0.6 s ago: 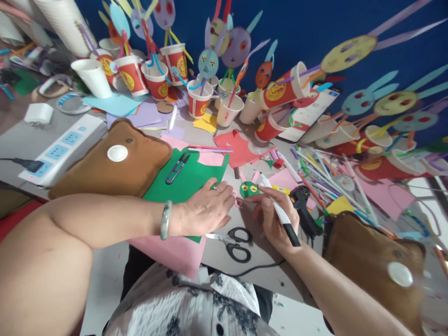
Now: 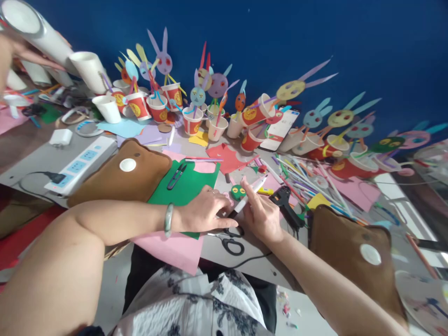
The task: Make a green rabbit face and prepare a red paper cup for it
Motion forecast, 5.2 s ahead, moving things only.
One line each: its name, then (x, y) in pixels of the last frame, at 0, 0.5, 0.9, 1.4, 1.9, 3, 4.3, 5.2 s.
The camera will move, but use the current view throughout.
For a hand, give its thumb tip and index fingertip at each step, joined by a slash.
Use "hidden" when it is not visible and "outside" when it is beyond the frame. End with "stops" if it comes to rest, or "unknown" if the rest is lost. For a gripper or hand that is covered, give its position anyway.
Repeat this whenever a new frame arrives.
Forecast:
white marker pen: (249, 196) (275, 188) (270, 194) (262, 197) (256, 197) (238, 222) (259, 220) (259, 220)
black marker cap: (232, 215) (233, 216) (228, 205) (228, 203) (228, 200) hidden hidden hidden
green paper rabbit face: (238, 191) (238, 191) (243, 190) (250, 190) (251, 192) (251, 192) (252, 198) (248, 196)
left hand: (238, 223)/(226, 217) (238, 219)/(221, 225) (231, 209)/(232, 207) (232, 207)/(232, 207) (233, 205)/(231, 204) (231, 200)/(242, 210) (221, 209)/(224, 216) (214, 187)/(222, 185)
right hand: (249, 202)/(241, 181) (267, 190)/(262, 177) (267, 186)/(261, 194) (256, 191)/(255, 199) (259, 194)/(253, 194) (234, 220)/(235, 223) (258, 197)/(263, 198) (256, 197)/(255, 188)

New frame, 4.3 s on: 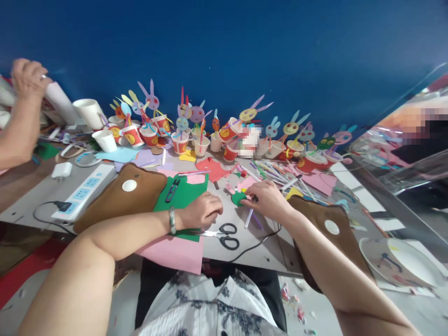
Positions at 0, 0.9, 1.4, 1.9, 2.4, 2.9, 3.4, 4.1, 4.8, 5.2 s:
green paper rabbit face: (239, 198) (235, 197) (225, 203) (226, 204) (226, 204) (225, 204) (225, 203) (218, 203) stops
left hand: (215, 211)/(218, 217) (207, 194)/(213, 191) (205, 191)/(210, 189) (205, 192)/(212, 190) (205, 190)/(211, 188) (204, 194)/(212, 200) (207, 200)/(210, 207) (204, 193)/(213, 196) (191, 194)/(186, 190) (168, 191)/(167, 193)
right hand: (243, 197)/(248, 197) (242, 197)/(239, 190) (226, 201)/(227, 199) (232, 175)/(232, 176) (226, 184)/(226, 186) (227, 201)/(227, 196) (226, 204)/(227, 196) (255, 178)/(253, 178) (260, 197)/(260, 201) (235, 217)/(235, 219)

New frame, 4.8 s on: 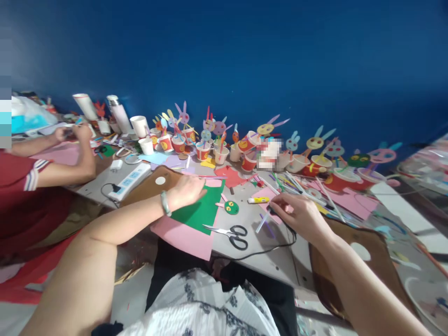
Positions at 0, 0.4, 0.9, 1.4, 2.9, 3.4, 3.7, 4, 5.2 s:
black thread snips: hidden hidden hidden (239, 210) hidden hidden hidden (284, 201) (268, 207)
red paper cup: hidden hidden hidden hidden hidden (139, 102) (179, 84) (260, 175) (255, 189)
left hand: (208, 192)/(204, 190) (189, 189)/(188, 191) (190, 189)/(189, 191) (230, 223)/(225, 218) (147, 121)/(145, 124) (140, 100)/(138, 101) (168, 90)/(167, 90) (247, 174)/(248, 173) (261, 193)/(262, 189)
right hand: (271, 202)/(272, 207) (245, 217)/(245, 221) (239, 228)/(242, 232) (229, 205)/(216, 208) (264, 209)/(256, 208) (260, 209)/(255, 210) (260, 208)/(256, 212) (273, 195)/(267, 203) (257, 206)/(254, 201)

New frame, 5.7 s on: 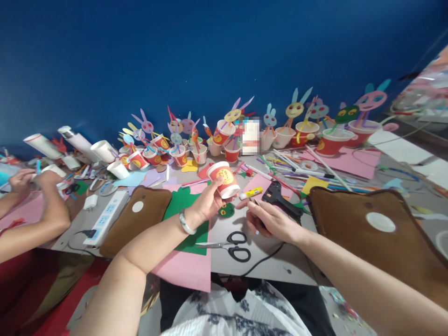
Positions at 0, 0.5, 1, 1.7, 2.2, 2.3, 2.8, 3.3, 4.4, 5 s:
black thread snips: (254, 204) (251, 205) (256, 204) (281, 162) (280, 162) (281, 159) (227, 227) (237, 233) (234, 238) (242, 198)
red paper cup: (223, 180) (227, 183) (215, 174) (209, 172) (209, 172) (208, 171) (206, 169) (222, 180) (233, 193) (222, 179)
black-handled scissors: (227, 245) (227, 245) (227, 245) (227, 245) (227, 245) (227, 245) (227, 245) (227, 245) (219, 237) (221, 235)
left hand: (225, 176)/(230, 181) (227, 179)/(233, 180) (215, 170)/(221, 173) (211, 168)/(214, 169) (211, 167)/(213, 169) (210, 167)/(213, 169) (206, 163)/(213, 168) (221, 175)/(227, 181) (233, 189)/(237, 200) (219, 174)/(227, 177)
right hand: (246, 202)/(239, 211) (245, 206)/(249, 222) (248, 203)/(250, 205) (274, 166)/(281, 164) (279, 163)/(285, 166) (278, 162)/(282, 163) (233, 227)/(231, 224) (233, 237)/(232, 233) (238, 231)/(232, 230) (242, 200)/(243, 211)

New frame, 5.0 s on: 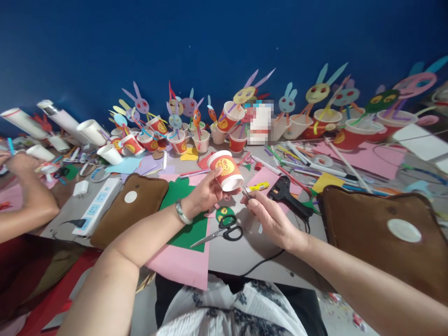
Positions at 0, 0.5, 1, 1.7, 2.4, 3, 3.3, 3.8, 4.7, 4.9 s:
black thread snips: (249, 195) (248, 197) (249, 196) (272, 199) (268, 158) (266, 137) (262, 139) (261, 143) (225, 189) (231, 186)
red paper cup: (226, 172) (231, 174) (231, 174) (202, 154) (203, 155) (203, 155) (202, 155) (203, 155) (199, 153) (199, 153)
left hand: (224, 166)/(232, 170) (229, 168)/(239, 172) (229, 169)/(238, 172) (197, 148)/(210, 155) (200, 148)/(210, 159) (202, 149)/(209, 157) (201, 149)/(208, 159) (202, 149)/(209, 156) (197, 147)/(207, 160) (198, 147)/(206, 158)
right hand: (248, 198)/(247, 209) (248, 196)/(253, 211) (247, 194)/(253, 211) (253, 198)/(269, 207) unknown

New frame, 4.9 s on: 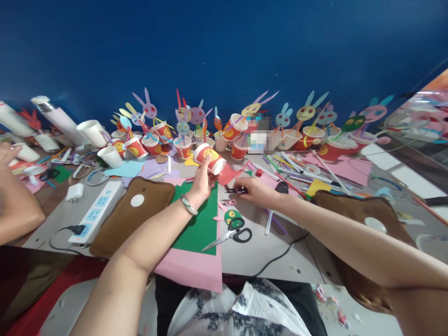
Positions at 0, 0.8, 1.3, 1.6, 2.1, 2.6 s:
black thread snips: (237, 190) (261, 158) (260, 158) (260, 157) (258, 158) (260, 166)
right hand: (235, 194)/(234, 193) (259, 164)/(259, 163) (258, 162)/(257, 158) (259, 162)/(258, 157) (257, 160)/(256, 157) (259, 167)/(257, 166)

